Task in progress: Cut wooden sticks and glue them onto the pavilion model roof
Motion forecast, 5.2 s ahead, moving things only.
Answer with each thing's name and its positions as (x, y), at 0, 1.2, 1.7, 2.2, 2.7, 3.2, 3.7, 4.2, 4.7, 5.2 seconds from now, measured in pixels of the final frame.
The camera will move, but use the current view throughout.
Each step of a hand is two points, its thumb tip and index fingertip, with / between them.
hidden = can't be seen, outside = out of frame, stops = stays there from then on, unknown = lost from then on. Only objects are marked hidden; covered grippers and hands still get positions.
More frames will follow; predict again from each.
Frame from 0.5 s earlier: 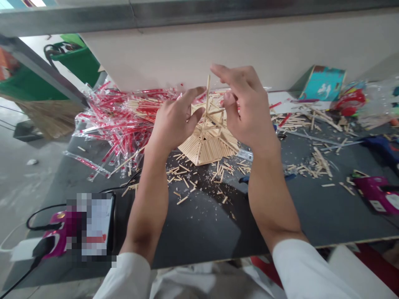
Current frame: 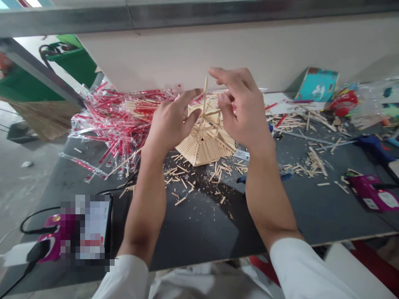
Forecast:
left hand: (200, 113)/(200, 94) (165, 98)/(162, 82) (153, 95)/(151, 85) (159, 97)/(163, 91) (162, 97)/(165, 93) (168, 99)/(168, 94) (181, 103)/(180, 98) (186, 105)/(186, 102) stops
right hand: (220, 96)/(207, 72) (235, 80)/(225, 86) (247, 73)/(234, 89) (201, 76)/(195, 64) (198, 82)/(196, 81) (199, 87)/(203, 82) (197, 92)/(205, 88) (198, 93)/(205, 89) (198, 92)/(206, 88) (197, 94)/(205, 92)

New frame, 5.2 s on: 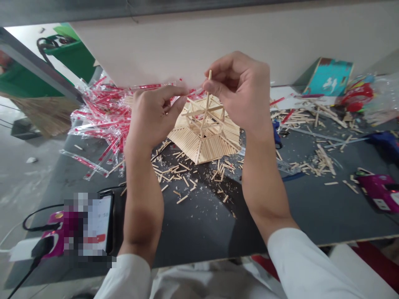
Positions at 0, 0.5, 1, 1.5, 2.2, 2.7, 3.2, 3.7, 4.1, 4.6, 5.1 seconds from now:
left hand: (188, 99)/(185, 96) (186, 100)/(187, 97) (185, 101)/(188, 96) (185, 100)/(185, 99) (185, 100)/(187, 98) (185, 101)/(189, 99) (185, 102)/(189, 99) (183, 102)/(188, 98) (174, 95)/(177, 89) (153, 119)/(155, 101) (202, 179)/(204, 169)
right hand: (199, 87)/(209, 84) (201, 84)/(210, 84) (199, 87)/(209, 84) (198, 86)/(210, 83) (198, 85)/(212, 81) (197, 84)/(211, 84) (203, 80)/(213, 76) (223, 56)/(231, 79) (302, 2)/(295, 32) (300, 112)/(298, 132) (234, 165)/(235, 166)

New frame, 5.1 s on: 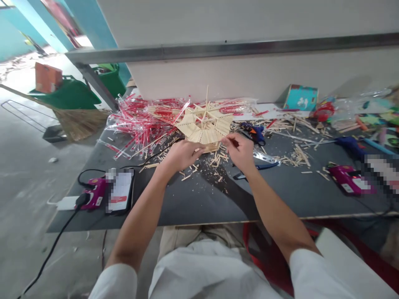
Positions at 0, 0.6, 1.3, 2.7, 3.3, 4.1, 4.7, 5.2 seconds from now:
short wooden stick piece: hidden hidden (196, 168) (202, 171) (198, 169) (205, 162) (221, 147) (218, 111)
left hand: (203, 150)/(204, 149) (209, 179)/(211, 179) (205, 169)/(206, 168) (208, 175)/(205, 159) (201, 172)/(203, 164) (203, 170)/(206, 165) (202, 168)/(204, 166) (203, 170)/(206, 169)
right hand: (223, 139)/(225, 143) (223, 146)/(229, 149) (213, 156)/(217, 157) (203, 172)/(201, 172) (203, 168)/(206, 167) (204, 167)/(206, 160) (219, 151)/(223, 147) (220, 117)/(224, 113)

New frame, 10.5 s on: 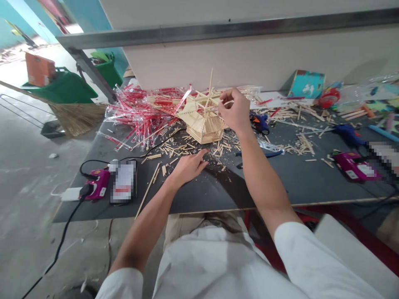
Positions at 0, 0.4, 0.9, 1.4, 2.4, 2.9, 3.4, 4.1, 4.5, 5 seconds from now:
short wooden stick piece: (227, 103) (229, 102) (224, 134) (209, 155) (209, 154) (209, 154) (211, 155) (208, 154) (210, 158) (209, 158)
short wooden stick piece: hidden hidden hidden hidden (192, 170) (194, 169) (208, 161) (205, 155) (207, 159) (207, 159)
left hand: (206, 163)/(209, 151) (206, 161)/(207, 156) (206, 160)/(208, 157) (207, 160)/(212, 156) (166, 154)/(166, 152) (194, 170)/(191, 173) (209, 161)/(211, 160) (210, 158)/(205, 154) (208, 160)/(209, 159) (211, 160)/(210, 160)
right hand: (222, 105)/(221, 100) (222, 102)/(224, 98) (225, 133)/(229, 131) (208, 161)/(209, 153) (209, 157)/(209, 155) (211, 156)/(208, 155) (211, 158)/(213, 155) (207, 156)/(210, 152) (209, 162)/(211, 155) (208, 161)/(211, 155)

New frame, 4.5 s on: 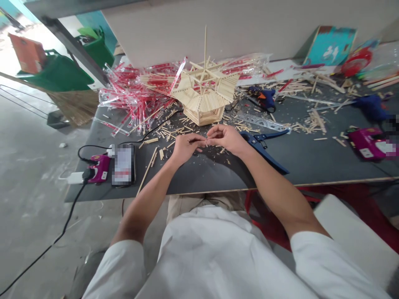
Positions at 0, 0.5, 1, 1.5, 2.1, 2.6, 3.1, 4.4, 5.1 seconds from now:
short wooden stick piece: (207, 140) (206, 139) (205, 131) (206, 132) (204, 133) (205, 135) (205, 135) (205, 137) (205, 139)
short wooden stick piece: (204, 141) (203, 141) (202, 133) (203, 133) (202, 134) (202, 136) (202, 136) (203, 137) (202, 139)
left hand: (206, 142)/(206, 141) (207, 141)/(207, 141) (202, 132)/(202, 132) (205, 136)/(205, 136) (207, 136)/(206, 137) (208, 139)/(205, 139) (209, 139)/(205, 140) (206, 139)/(204, 140) (203, 141)/(203, 142)
right hand: (206, 144)/(208, 136) (205, 143)/(208, 136) (203, 135)/(205, 131) (206, 131)/(208, 134) (205, 132)/(207, 134) (204, 134)/(206, 136) (204, 136)/(206, 137) stops

